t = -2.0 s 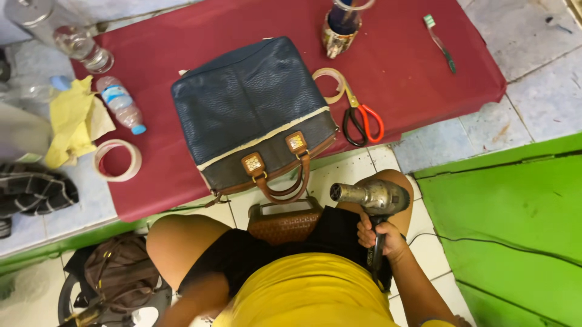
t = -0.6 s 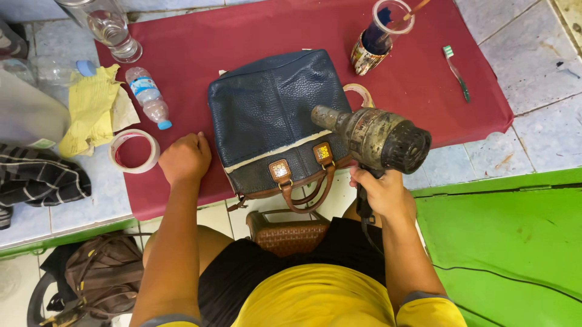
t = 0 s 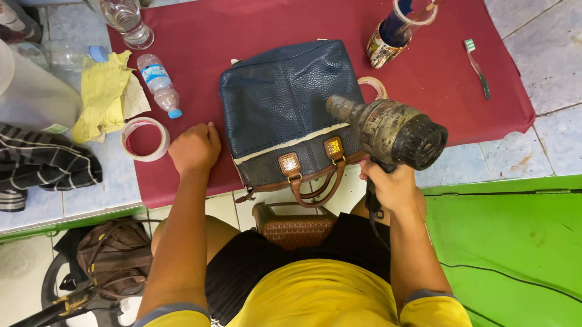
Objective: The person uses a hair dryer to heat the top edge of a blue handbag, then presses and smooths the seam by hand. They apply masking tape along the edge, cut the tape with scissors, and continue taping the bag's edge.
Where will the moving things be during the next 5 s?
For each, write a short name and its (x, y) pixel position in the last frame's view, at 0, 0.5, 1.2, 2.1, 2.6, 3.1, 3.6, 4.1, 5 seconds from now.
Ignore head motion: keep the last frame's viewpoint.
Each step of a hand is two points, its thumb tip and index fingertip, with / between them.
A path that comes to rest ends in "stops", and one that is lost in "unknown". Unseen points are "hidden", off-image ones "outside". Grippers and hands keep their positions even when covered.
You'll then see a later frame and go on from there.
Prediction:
worn metallic hair dryer with black handle: (393, 133) (387, 92) (317, 75) (279, 67) (250, 118) (289, 127) (365, 106) (463, 144) (486, 173)
left hand: (209, 125)/(207, 141) (209, 125)/(207, 140) (210, 127)/(208, 141) (210, 125)/(208, 138) (213, 124)/(211, 136) (204, 127)/(198, 127) (203, 123)/(196, 122) (198, 129)/(190, 119) (200, 131)/(194, 122)
right hand: (364, 161)/(362, 169) (365, 130)/(368, 128) (310, 117)/(320, 125) (280, 112)/(294, 115) (263, 153)/(273, 146) (297, 166)/(294, 143) (361, 146)/(365, 146) (434, 174)/(433, 174) (455, 200)/(448, 204)

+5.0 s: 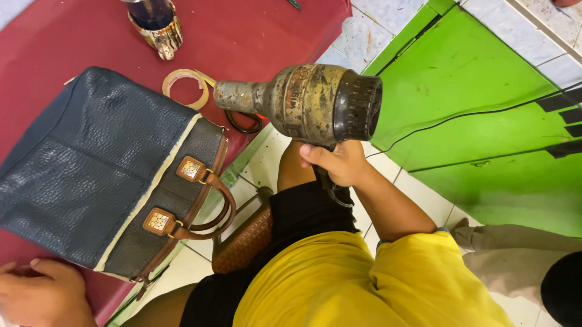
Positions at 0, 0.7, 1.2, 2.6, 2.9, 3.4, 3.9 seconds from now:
worn metallic hair dryer with black handle: (309, 104) (295, 112) (236, 121) (11, 244) (84, 191) (156, 142) (237, 102)
left hand: (36, 266)/(17, 266) (37, 265)/(21, 267) (41, 262)/(15, 266) (18, 273)/(10, 269) (22, 271)/(12, 267) (21, 272)/(13, 269) (16, 275)/(8, 268)
right hand: (303, 148)/(304, 153) (284, 155)/(286, 152) (240, 157)/(247, 163) (71, 271)/(97, 257) (131, 225)/(152, 220) (185, 178)/(198, 180) (244, 144)/(251, 148)

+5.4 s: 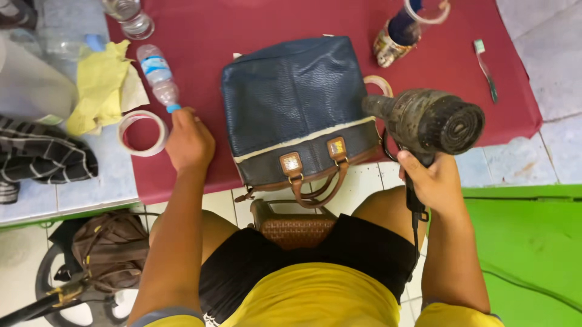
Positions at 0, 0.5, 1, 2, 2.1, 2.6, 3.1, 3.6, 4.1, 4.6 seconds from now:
worn metallic hair dryer with black handle: (426, 121) (378, 30) (281, 44) (358, 106) (381, 107) (433, 151) outside outside outside outside
left hand: (195, 118)/(192, 113) (199, 116)/(194, 111) (197, 118)/(195, 113) (192, 112)/(190, 109) (194, 112)/(191, 109) (193, 114)/(190, 110) (212, 121)/(209, 118) (234, 129)/(231, 128) (216, 126)/(212, 124) (213, 126)/(209, 123)
right hand: (402, 149)/(402, 164) (368, 68)/(376, 77) (277, 89)/(287, 98) (351, 146)/(355, 156) (369, 143)/(370, 153) (425, 181)/(406, 182) (566, 268)/(545, 250) outside outside outside

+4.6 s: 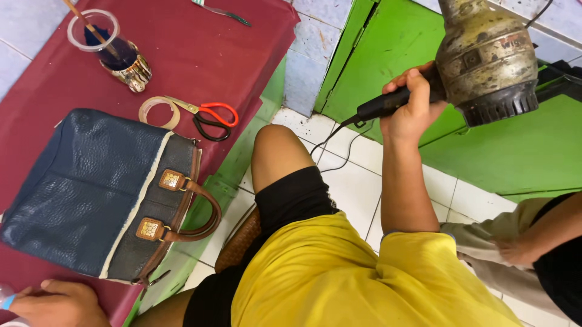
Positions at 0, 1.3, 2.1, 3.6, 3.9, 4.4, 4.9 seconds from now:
worn metallic hair dryer with black handle: (484, 60) (479, 97) (529, 129) (346, 108) (257, 126) (188, 157) (159, 187)
left hand: (45, 287)/(36, 291) (47, 288)/(35, 293) (46, 288)/(33, 292) (49, 293)/(31, 298) (49, 287)/(36, 291) (50, 282)/(41, 289) (54, 291)/(50, 292)
right hand: (413, 74)/(420, 75) (409, 92)/(418, 93) (471, 89)/(479, 92) (299, 130)/(302, 121) (241, 162)/(237, 151) (198, 192)/(198, 178) (176, 215)/(178, 211)

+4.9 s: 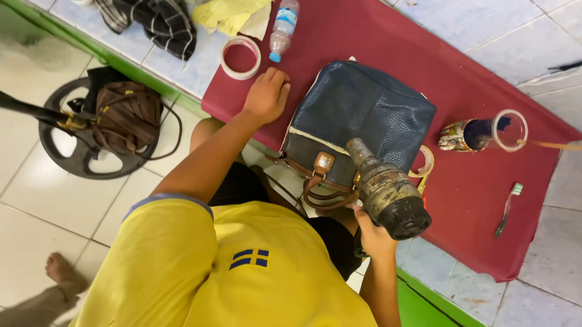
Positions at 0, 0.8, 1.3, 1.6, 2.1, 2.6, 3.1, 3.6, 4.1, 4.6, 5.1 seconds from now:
worn metallic hair dryer with black handle: (388, 194) (350, 122) (333, 127) (339, 118) (375, 90) (419, 106) (459, 121) (412, 116) (408, 113) (400, 111) (365, 93)
left hand: (288, 85)/(286, 81) (255, 148)/(256, 117) (256, 148)/(259, 119) (255, 147)/(258, 119) (252, 146)/(257, 117) (255, 150)/(255, 117) (255, 144)/(256, 114) (255, 147)/(256, 115) (256, 145)/(257, 116) (257, 142)/(257, 115) (254, 148)/(254, 115)
right hand: (360, 205)/(362, 205) (326, 149)/(335, 152) (316, 155)/(323, 139) (319, 143)/(332, 138) (345, 122)/(353, 145) (385, 126)/(384, 146) (428, 136)/(423, 147) (378, 136)/(380, 155) (377, 134)/(381, 152) (374, 134)/(375, 154) (343, 123)/(349, 143)

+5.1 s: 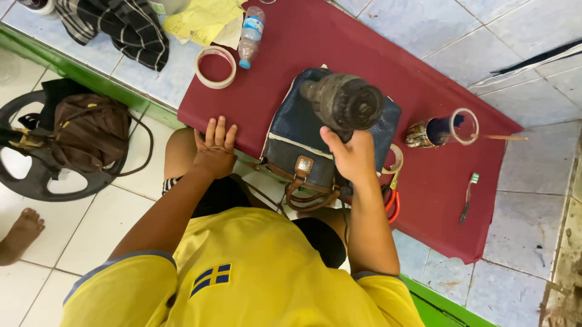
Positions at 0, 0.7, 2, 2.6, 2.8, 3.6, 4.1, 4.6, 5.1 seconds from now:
worn metallic hair dryer with black handle: (344, 101) (413, 119) (430, 172) (429, 197) (410, 190) (439, 113) (399, 94) (322, 109) (319, 125)
right hand: (325, 129)/(332, 148) (382, 138)/(385, 153) (408, 183)/(405, 201) (406, 208)/(399, 217) (387, 202)/(384, 209) (409, 129)/(408, 141) (370, 115)/(372, 128) (311, 140)/(322, 145) (309, 151)/(332, 165)

